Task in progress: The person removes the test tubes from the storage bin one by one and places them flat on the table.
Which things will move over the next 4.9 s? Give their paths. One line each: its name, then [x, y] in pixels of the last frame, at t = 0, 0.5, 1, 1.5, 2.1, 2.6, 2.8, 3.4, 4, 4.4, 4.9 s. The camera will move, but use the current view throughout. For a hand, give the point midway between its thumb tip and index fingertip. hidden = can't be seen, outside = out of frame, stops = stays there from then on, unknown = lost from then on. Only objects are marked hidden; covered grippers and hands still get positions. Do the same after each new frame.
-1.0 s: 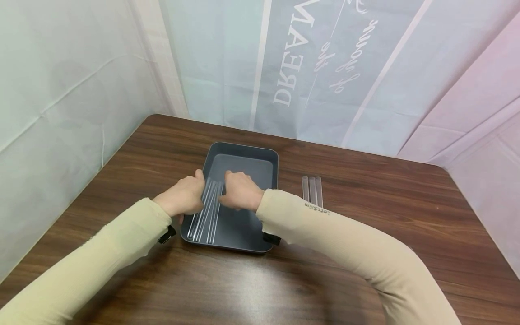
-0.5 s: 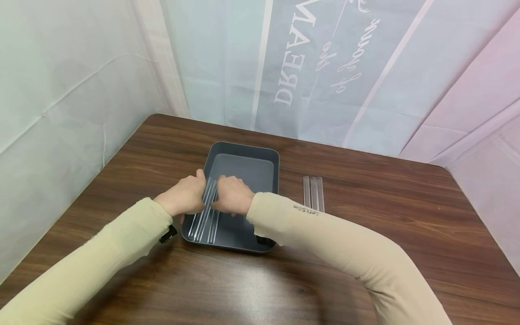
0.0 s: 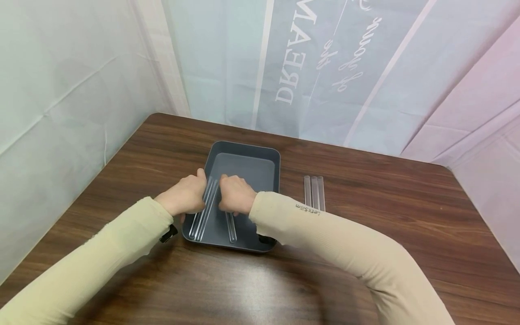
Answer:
clear test tube: [228, 212] [231, 211] [239, 202] [257, 193] [281, 188] [293, 190] [296, 192] [308, 194] [321, 199] [327, 202] [331, 205]
right hand: [226, 196] [227, 194] [234, 182] [254, 172] [279, 168] [291, 171] [295, 172] [309, 174] [322, 180] [330, 183] [335, 187]

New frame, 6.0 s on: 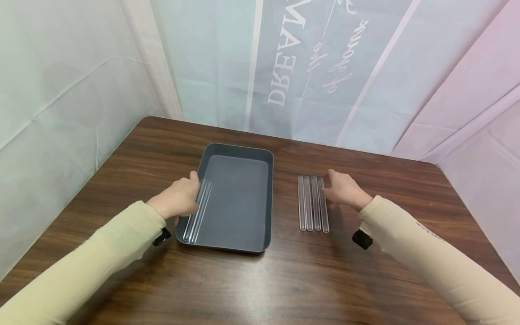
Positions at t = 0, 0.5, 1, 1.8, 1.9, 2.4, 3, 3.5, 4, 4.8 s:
clear test tube: [202, 213] [202, 213] [202, 213] [202, 213] [202, 213] [202, 213] [202, 213] [200, 213] [201, 214] [223, 209]
right hand: [328, 181] [309, 173] [282, 166] [241, 178] [239, 180] [225, 185] [211, 196] [204, 202] [204, 201] [218, 195]

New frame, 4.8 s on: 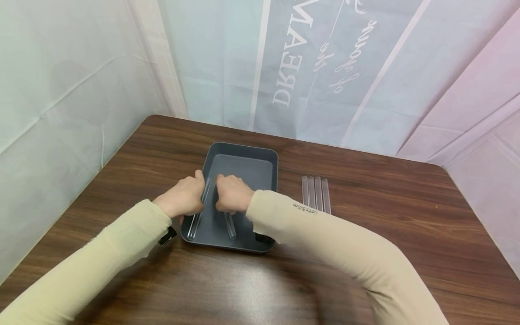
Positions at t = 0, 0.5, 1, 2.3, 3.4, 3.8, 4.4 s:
clear test tube: [227, 209] [242, 197] [258, 191] [296, 186] [324, 194] [333, 201] [336, 207]
right hand: [222, 195] [239, 177] [255, 172] [296, 169] [326, 176] [336, 184] [339, 191]

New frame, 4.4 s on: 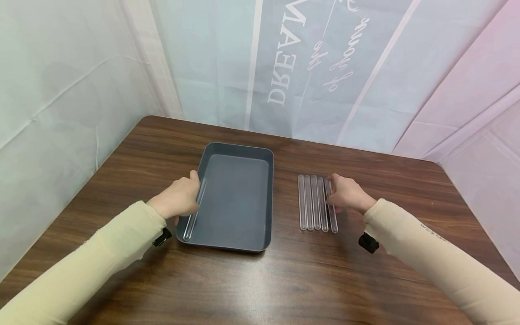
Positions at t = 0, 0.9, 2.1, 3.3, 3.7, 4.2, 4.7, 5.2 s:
right hand: [335, 189] [337, 186] [296, 169] [233, 179] [217, 187] [202, 200] [197, 200] [198, 203]

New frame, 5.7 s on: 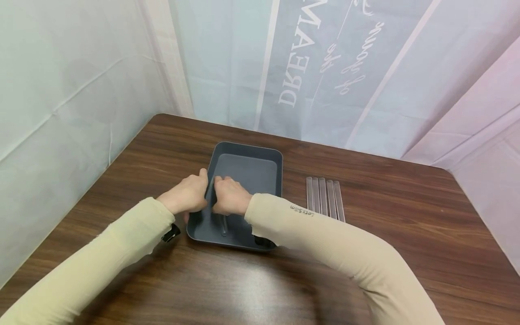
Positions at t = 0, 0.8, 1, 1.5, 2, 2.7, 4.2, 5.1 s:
clear test tube: [221, 206] [237, 198] [242, 192] [266, 183] [289, 181] [313, 186] [351, 206] [352, 211]
right hand: [217, 198] [235, 182] [241, 176] [265, 169] [290, 166] [314, 173] [355, 195] [355, 198]

